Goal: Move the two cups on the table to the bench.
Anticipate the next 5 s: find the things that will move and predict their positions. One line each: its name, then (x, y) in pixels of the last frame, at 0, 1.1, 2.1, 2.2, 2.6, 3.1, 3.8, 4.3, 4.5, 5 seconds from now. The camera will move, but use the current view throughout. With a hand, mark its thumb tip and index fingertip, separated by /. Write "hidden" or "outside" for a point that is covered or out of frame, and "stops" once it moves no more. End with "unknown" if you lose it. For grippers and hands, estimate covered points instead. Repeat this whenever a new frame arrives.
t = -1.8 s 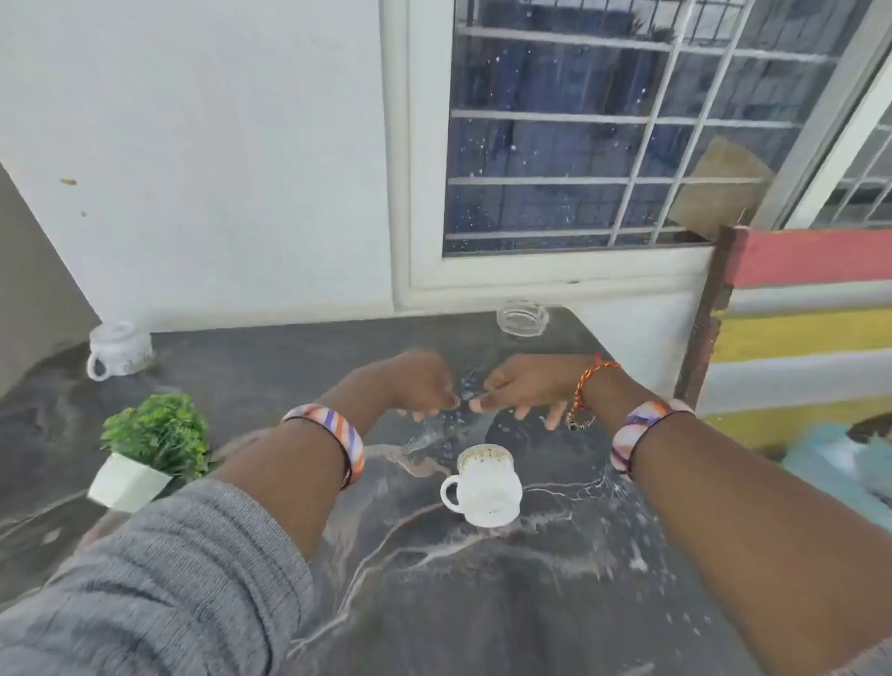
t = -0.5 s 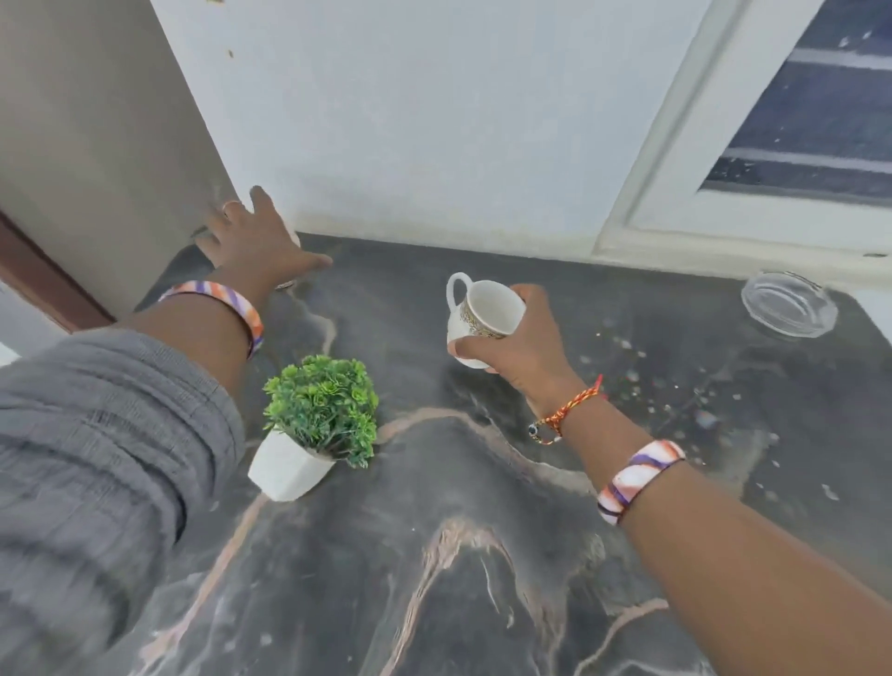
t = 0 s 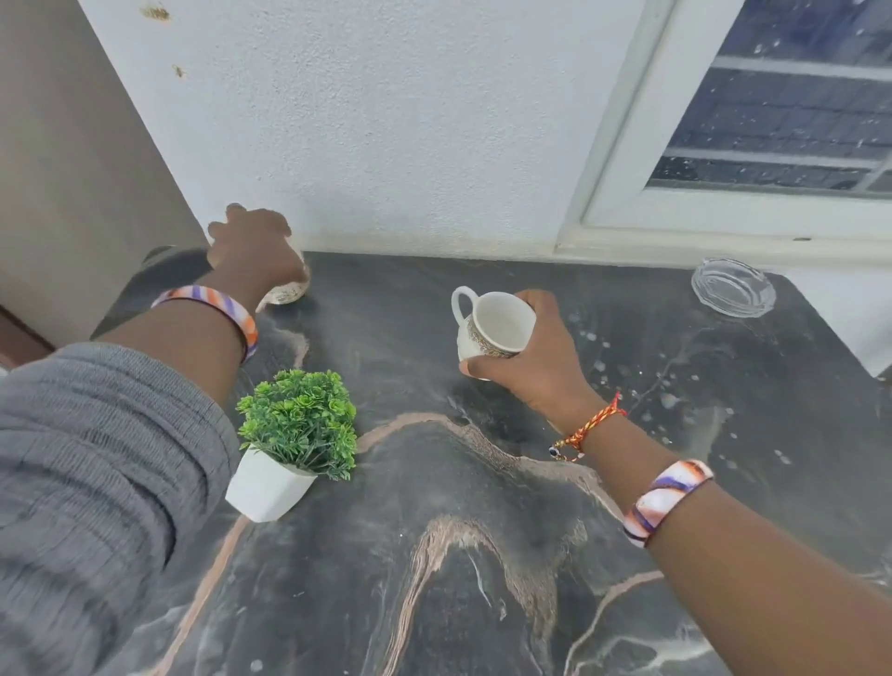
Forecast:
white cup with gold trim: (493, 330) outside outside outside outside outside outside stops
white cup with gold trim: (283, 276) outside outside outside outside outside outside stops
left hand: (303, 269)/(287, 233) outside outside outside outside outside outside outside outside outside
right hand: (460, 359)/(507, 297) outside outside outside outside outside outside outside outside outside

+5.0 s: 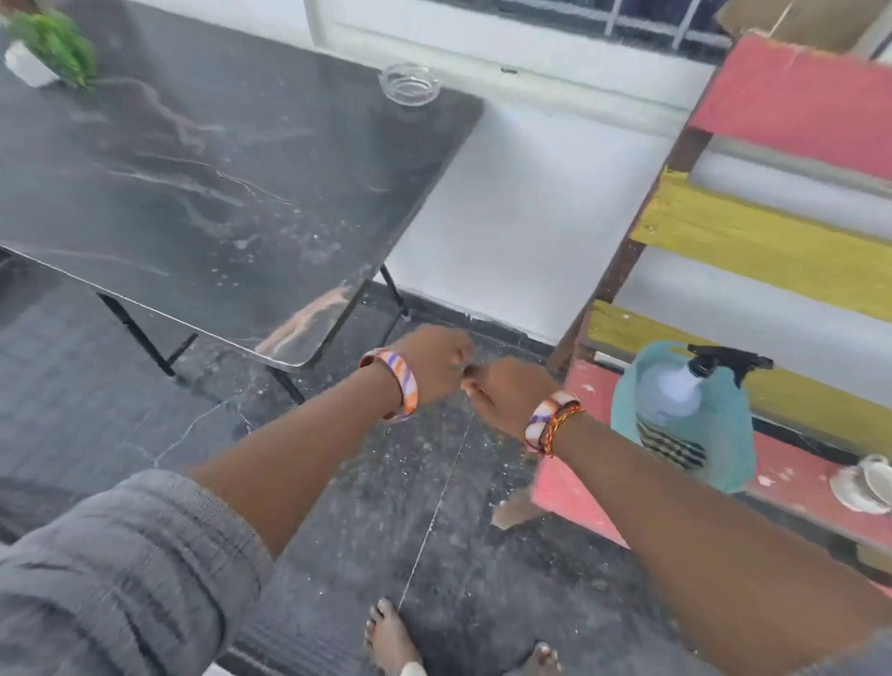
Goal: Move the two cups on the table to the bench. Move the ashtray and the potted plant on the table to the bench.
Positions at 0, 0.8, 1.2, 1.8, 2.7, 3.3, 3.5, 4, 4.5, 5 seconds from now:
clear glass ashtray: (410, 84) (410, 84) (413, 91) (256, 55) (178, 58) (404, 222) (517, 363) (775, 584) outside outside
small green plant in white pot: (50, 50) (50, 50) (50, 50) (50, 50) outside (307, 91) (443, 183) (769, 412) outside (880, 590)
left hand: (453, 357)/(462, 356) (338, 63)/(320, 70) (369, 21)/(372, 65) (181, 25)/(183, 20) (74, 21)/outside (330, 83)/(340, 126) (463, 195)/(459, 225) (773, 461)/(764, 426) outside/(862, 507) (868, 611)/(842, 537)
right hand: (464, 370)/(461, 372) (380, 95)/(386, 96) (416, 72)/(419, 105) (247, 42)/(242, 53) (173, 48)/(166, 52) (432, 238)/(417, 248) (550, 392)/(546, 399) (809, 635)/(806, 645) outside outside

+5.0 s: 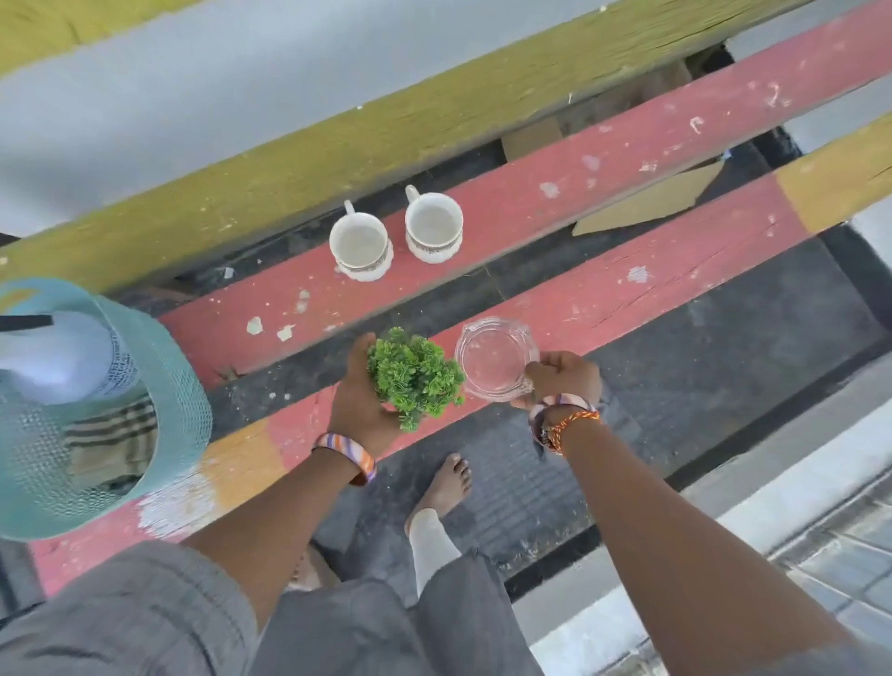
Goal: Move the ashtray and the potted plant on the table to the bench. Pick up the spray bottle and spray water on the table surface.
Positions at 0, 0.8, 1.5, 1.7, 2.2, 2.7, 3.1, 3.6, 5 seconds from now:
white spray bottle with black trigger: (53, 355) (53, 355) (53, 355) (53, 355) (63, 344) outside hidden hidden hidden
left hand: (415, 406)/(376, 338) (315, 490)/(295, 421) outside outside outside outside unknown
right hand: (527, 371)/(528, 365) (493, 425)/(502, 442) (93, 414)/(126, 376) outside/(79, 335) (6, 341)/(84, 284) outside unknown

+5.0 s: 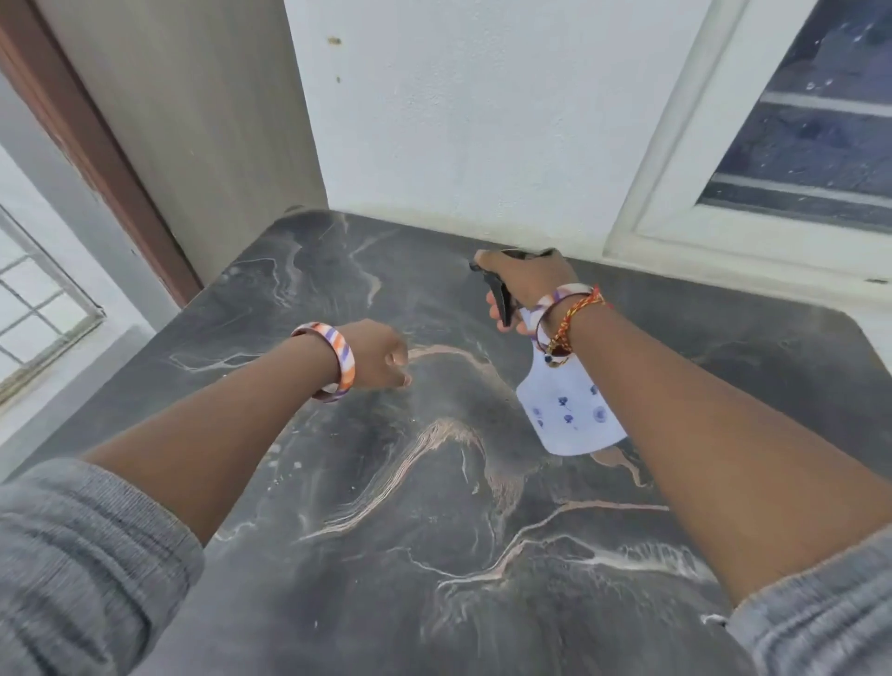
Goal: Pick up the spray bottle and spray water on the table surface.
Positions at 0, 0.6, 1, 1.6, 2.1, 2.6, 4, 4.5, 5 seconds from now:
white spray bottle with black trigger: (555, 376) outside outside outside outside hidden outside outside outside
left hand: (410, 373)/(403, 359) (562, 534)/(554, 491) outside/(636, 665) (310, 605)/(313, 559) (235, 542)/(252, 514) outside/(592, 666) outside outside outside
right hand: (475, 260)/(489, 280) (795, 478)/(835, 544) outside outside (326, 634)/outside outside outside unknown

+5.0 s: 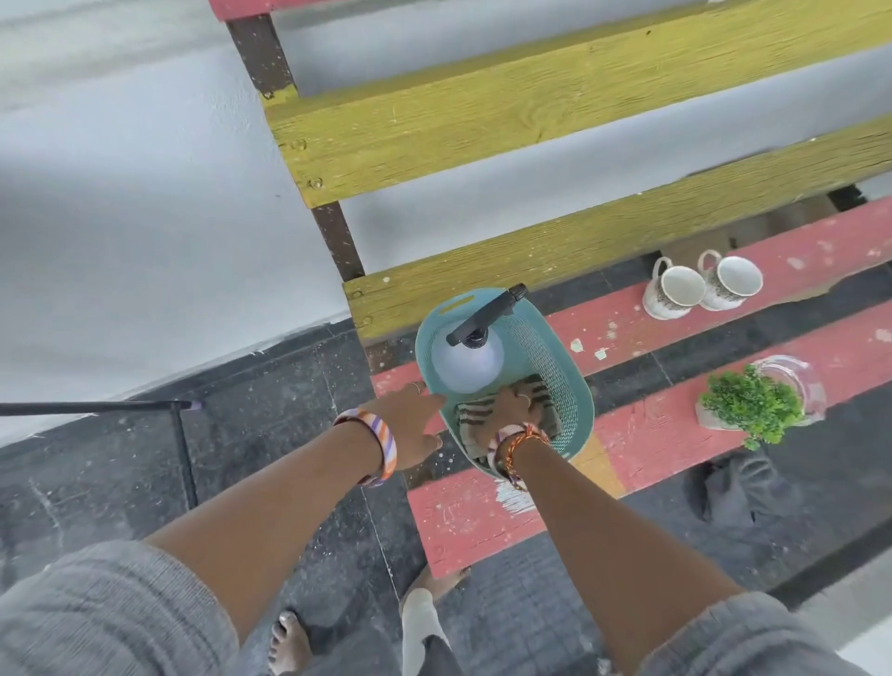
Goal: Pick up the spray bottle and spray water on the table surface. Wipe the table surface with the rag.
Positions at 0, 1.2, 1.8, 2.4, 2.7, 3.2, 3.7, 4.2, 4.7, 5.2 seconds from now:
checkered rag: (505, 415) outside outside hidden hidden hidden outside hidden outside outside
left hand: (439, 429)/(446, 383) (66, 451)/(165, 482) outside outside outside outside outside outside outside outside
right hand: (481, 437)/(503, 388) (262, 430)/(235, 454) outside unknown

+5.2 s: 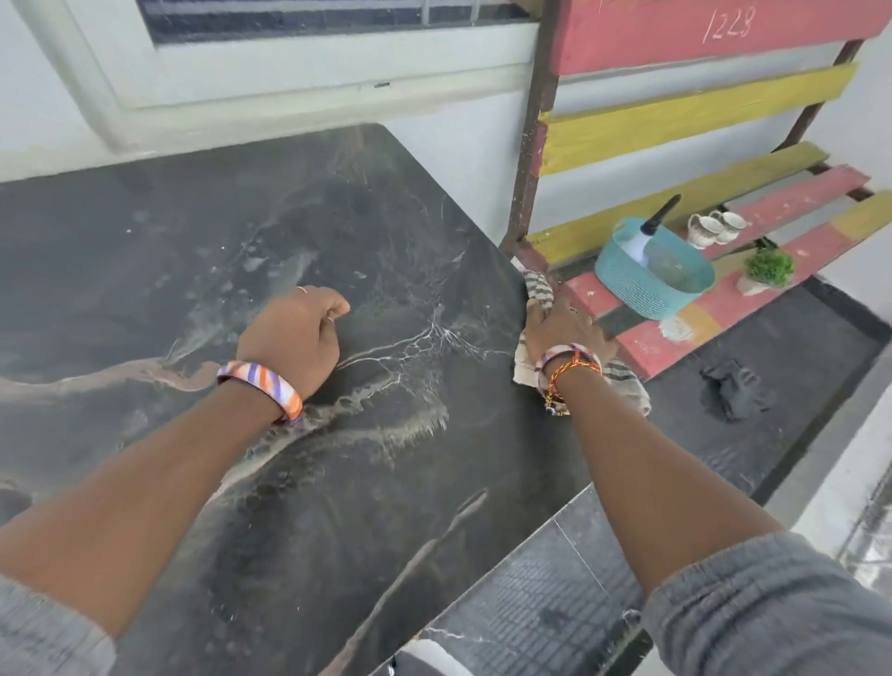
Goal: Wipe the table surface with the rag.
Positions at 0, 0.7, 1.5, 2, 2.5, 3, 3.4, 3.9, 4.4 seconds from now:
checkered rag: (571, 342) (436, 189) (357, 152) (292, 169) (240, 223) (351, 262) (218, 330) (468, 353) (345, 546)
left hand: (316, 315)/(340, 303) (257, 192)/(231, 189) (242, 192)/(228, 171) (110, 183)/(133, 174) (12, 225)/(51, 231) (95, 243)/(68, 277) (87, 233)/(94, 261) (122, 305)/(161, 300) (44, 482)/(84, 455)
right hand: (539, 300)/(561, 294) (407, 151)/(424, 166) (308, 127)/(315, 117) (235, 156)/(238, 133) (184, 207)/(185, 178) (300, 239)/(319, 211) (154, 319)/(151, 281) (426, 324)/(450, 293) (277, 540)/(267, 473)

